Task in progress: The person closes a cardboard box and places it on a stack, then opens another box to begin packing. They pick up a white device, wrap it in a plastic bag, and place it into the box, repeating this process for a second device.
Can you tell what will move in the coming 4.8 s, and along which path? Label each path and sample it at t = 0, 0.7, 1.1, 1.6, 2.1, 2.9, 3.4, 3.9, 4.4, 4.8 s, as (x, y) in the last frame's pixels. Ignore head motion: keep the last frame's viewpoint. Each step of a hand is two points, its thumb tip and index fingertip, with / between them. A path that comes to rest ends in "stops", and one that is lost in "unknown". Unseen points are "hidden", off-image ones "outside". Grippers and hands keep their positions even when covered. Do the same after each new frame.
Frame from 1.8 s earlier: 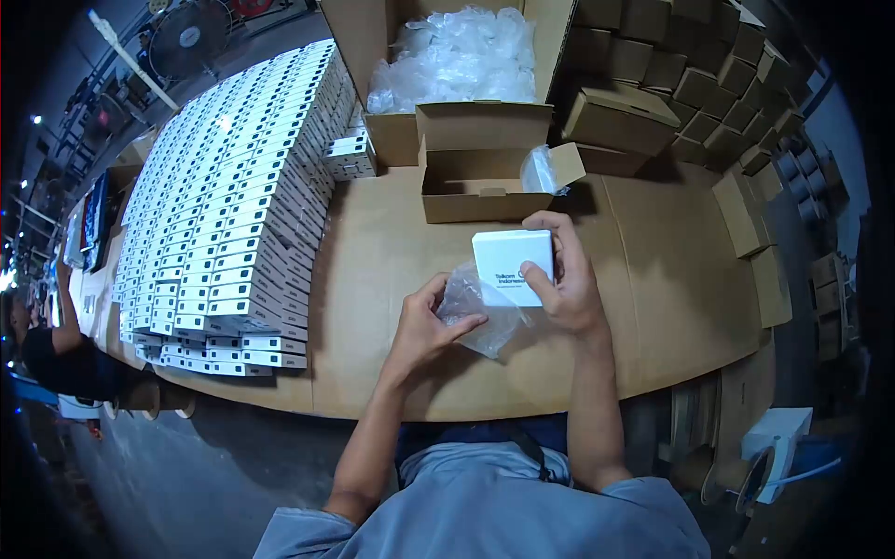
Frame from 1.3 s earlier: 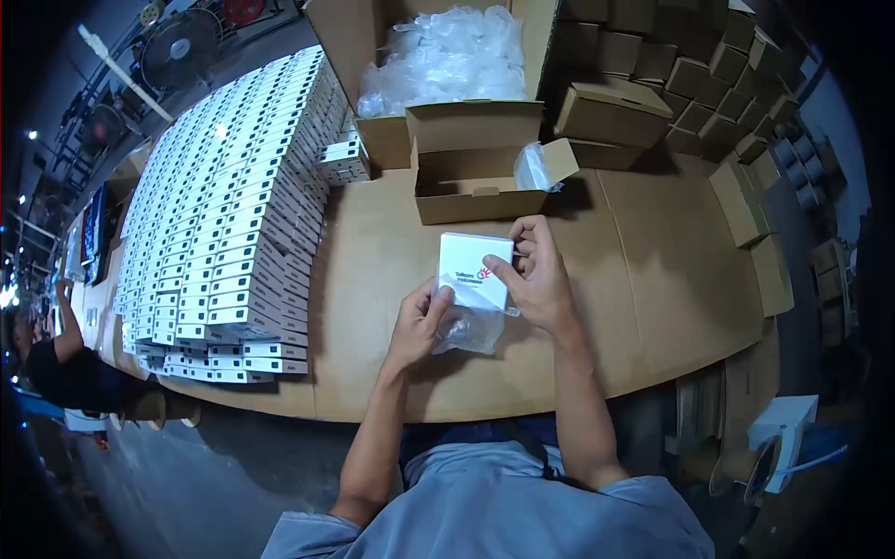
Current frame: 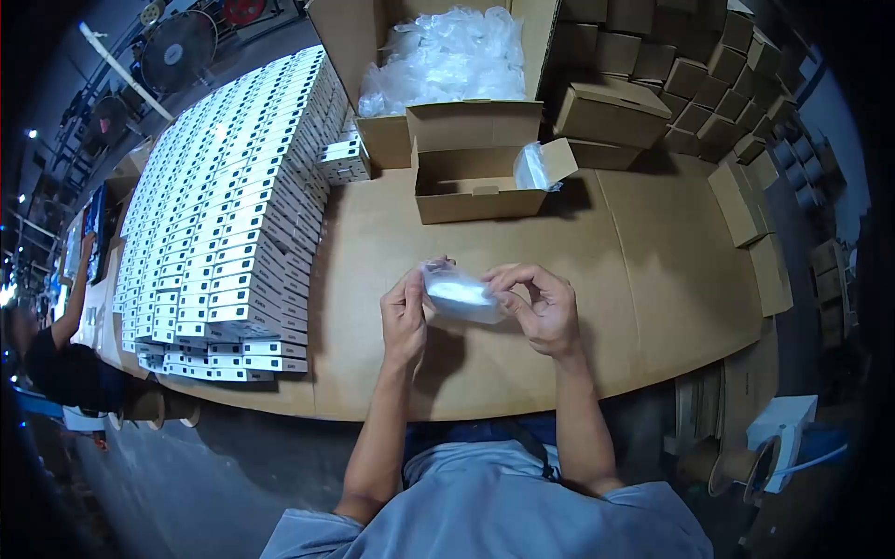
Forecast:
white square device: (460, 295) (465, 292) (459, 291) (458, 301) (464, 310) (446, 263) (527, 155) (518, 167) stops
clear plastic bag: (460, 292) (465, 292) (459, 285) (461, 295) (464, 308) (445, 264) (525, 153) (518, 165) stops
white square device: (344, 151) (344, 151) (344, 151) (344, 151) (344, 151) (344, 151) (344, 151) (339, 159) (357, 218) (499, 263)
left hand: (415, 271)/(437, 259) (439, 289)/(450, 278) (425, 274)/(444, 280) (413, 277)/(444, 275) (459, 318)/(452, 283) (447, 265)/(439, 248) (345, 174)/(325, 148) (342, 181)/(327, 156) (361, 247)/(354, 229) (458, 282)/(444, 256)
right hand: (497, 296)/(499, 289) (482, 302)/(481, 281) (485, 307)/(481, 282) (479, 317)/(466, 294) (488, 325)/(482, 297) (485, 274)/(467, 254) (532, 178)/(539, 164) (530, 178)/(533, 170) (480, 243)/(498, 192) (503, 274)/(489, 267)

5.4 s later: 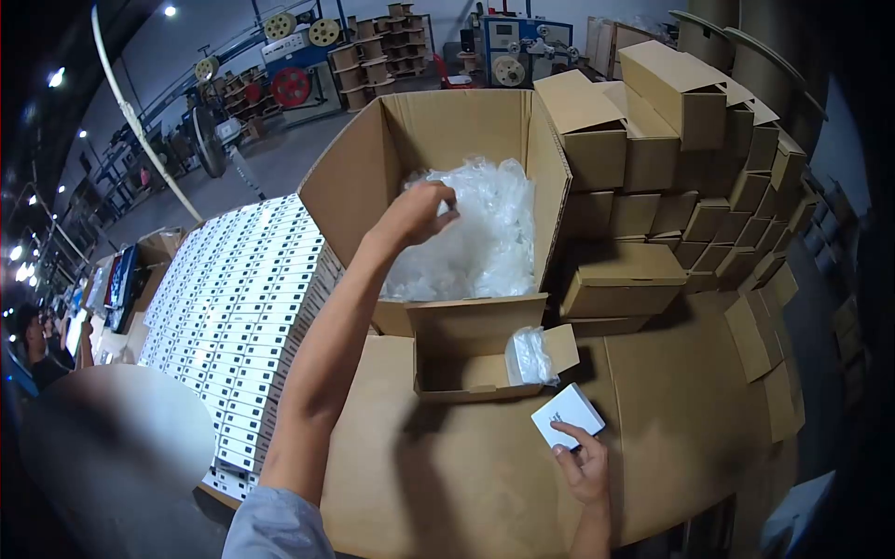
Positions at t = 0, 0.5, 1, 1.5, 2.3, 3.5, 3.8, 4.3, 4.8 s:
white square device: (568, 419) (548, 413) (472, 467) (501, 486) (506, 485) (520, 435) (551, 399) (508, 245) (502, 254)
clear plastic bag: (445, 212) (429, 323) (439, 496) (463, 511) (438, 493) (478, 493) (458, 381) (397, 164) (403, 169)
left hand: (454, 215)/(451, 206) (395, 308)/(394, 305) (410, 501)/(423, 493) (436, 516)/(432, 505) (395, 472)/(399, 463) (460, 474)/(462, 440) (420, 362)/(431, 339) (435, 166)/(439, 153) (437, 187)/(430, 184)
right hand: (556, 448)/(554, 426) (504, 460)/(525, 424) (448, 499)/(452, 489) (492, 512)/(470, 507) (472, 522)/(484, 498) (511, 462)/(511, 454) (526, 428)/(535, 408) (499, 282)/(483, 257) (488, 272)/(480, 241)

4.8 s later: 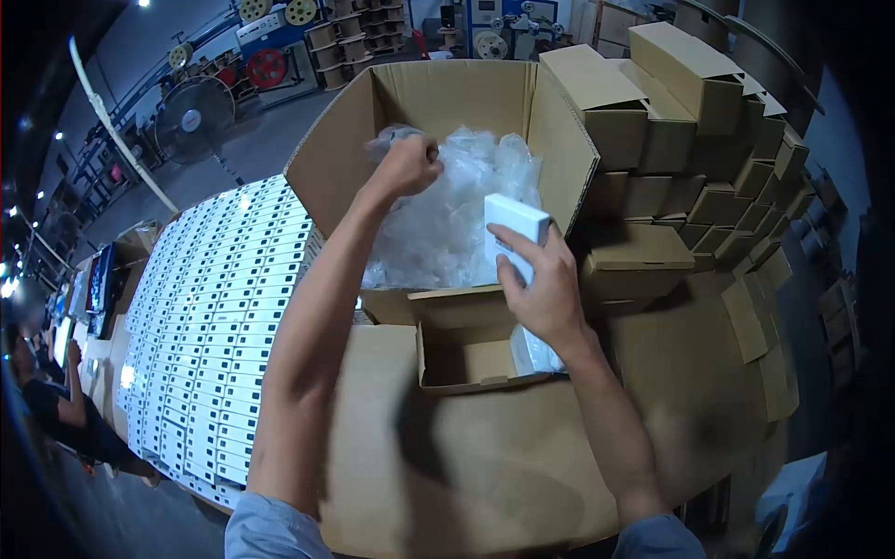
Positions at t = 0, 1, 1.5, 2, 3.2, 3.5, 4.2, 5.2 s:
white square device: (516, 238) (479, 436) (476, 510) (478, 515) (504, 504) (503, 501) (491, 487) (477, 501)
clear plastic bag: (441, 170) (431, 449) (456, 547) (445, 510) (465, 488) (460, 507) (472, 523) (471, 520)
left hand: (437, 163)/(429, 161) (378, 434)/(394, 445) (450, 529)/(445, 520) (410, 486)/(397, 490) (439, 503)/(393, 469) (474, 521)/(454, 493) (481, 537)/(462, 507) (450, 503)/(458, 496)
right hand: (504, 259)/(497, 225) (475, 455)/(471, 455) (474, 534)/(479, 523) (465, 522)/(472, 518) (485, 514)/(498, 509) (493, 521)/(497, 505) (498, 505)/(538, 473) (491, 488)/(498, 478)

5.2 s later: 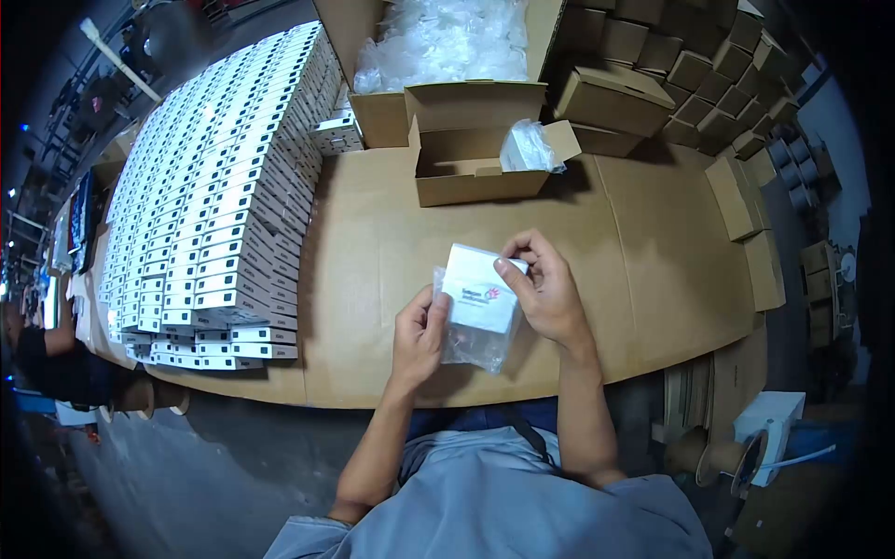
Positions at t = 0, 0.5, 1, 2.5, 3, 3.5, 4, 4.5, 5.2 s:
white square device: (482, 288) (459, 279) (461, 292) (472, 309) (466, 246) (517, 137) (523, 148) stops
clear plastic bag: (475, 324) (455, 301) (461, 292) (472, 309) (464, 248) (512, 139) (521, 147) stops
white square device: (334, 124) (334, 124) (334, 124) (334, 124) (334, 124) (334, 124) (337, 125) (375, 200) (573, 227)
left hand: (452, 298)/(458, 297) (409, 280)/(412, 270) (414, 281)/(415, 275) (464, 322)/(461, 290) (433, 254)/(435, 232) (332, 138)/(316, 112) (339, 141)/(333, 119) (380, 238)/(377, 221) (499, 27)/(496, 17)
right hand: (497, 267)/(503, 259) (488, 294)/(500, 272) (505, 295)/(507, 278) (487, 320)/(479, 296) (493, 256)/(490, 231) (522, 152)/(532, 137) (523, 158)/(527, 150) (438, 244)/(444, 201) (573, 246)/(572, 211)

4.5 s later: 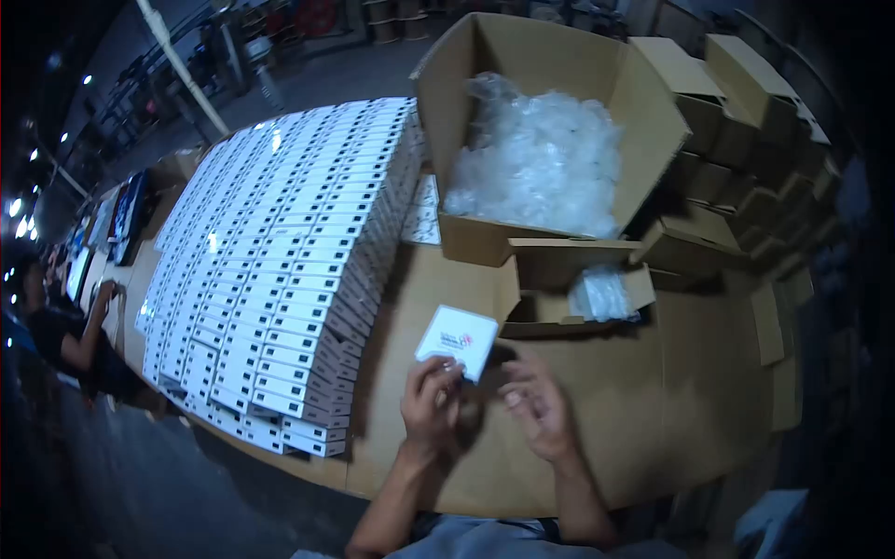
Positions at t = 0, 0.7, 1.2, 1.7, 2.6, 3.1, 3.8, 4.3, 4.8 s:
white square device: (456, 342) (627, 380) (660, 359) (646, 351) (571, 421) (567, 423) (571, 425) (575, 420) (568, 426)
clear plastic bag: hidden hidden (601, 124) (572, 362) (522, 438) (542, 429) (531, 462) (538, 446) (530, 453)
left hand: (454, 378)/(457, 368) (601, 168)/(600, 155) (601, 128)/(600, 136) (538, 364)/(565, 344) (501, 409)/(507, 409) (523, 440)/(522, 434) (532, 463)/(525, 449) (547, 458)/(553, 432) (558, 424)/(553, 411)
right hand: (510, 399)/(521, 354) (623, 397)/(629, 365) (651, 377)/(656, 355) (614, 413)/(629, 339) (552, 442)/(557, 438) (552, 442)/(546, 436) (552, 456)/(560, 444) (552, 444)/(564, 437) (547, 450)/(557, 443)

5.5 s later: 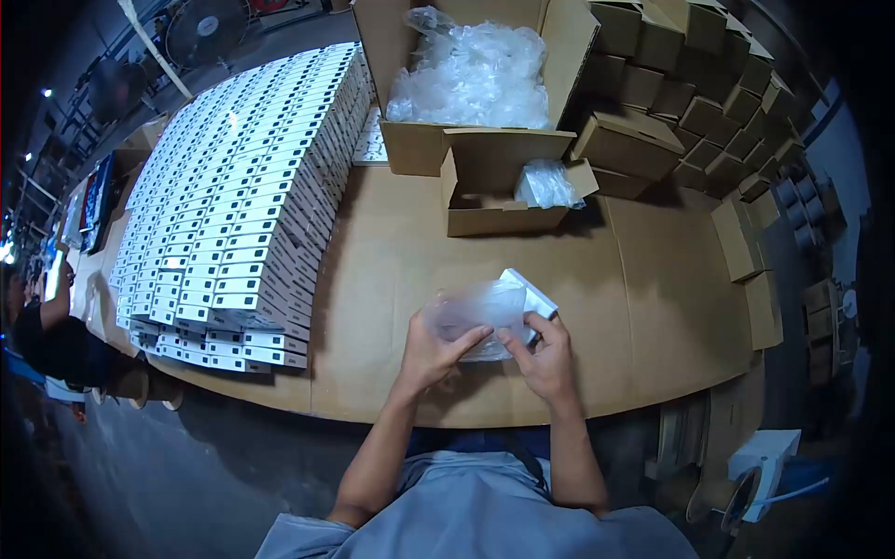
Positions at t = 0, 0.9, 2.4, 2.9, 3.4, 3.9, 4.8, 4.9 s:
white square device: (523, 303) (508, 259) (494, 304) (478, 295) (472, 298) (465, 318) (474, 321) (477, 319)
clear plastic bag: (480, 320) (488, 346) (483, 343) (472, 335) (469, 330) (464, 320) (473, 321) (473, 318)
left hand: (489, 332)/(472, 304) (497, 352)/(481, 336) (493, 349)/(486, 327) (466, 321)/(470, 315) (423, 303)/(456, 294) (419, 305)/(432, 271) (450, 313)/(462, 313) (447, 311)/(459, 311)
right hand: (503, 330)/(512, 325) (518, 284)/(556, 241) (508, 295)/(519, 272) (497, 302)/(508, 259) (498, 310)/(509, 285) (504, 315)/(507, 307) (491, 331)/(486, 323) (494, 325)/(490, 314)

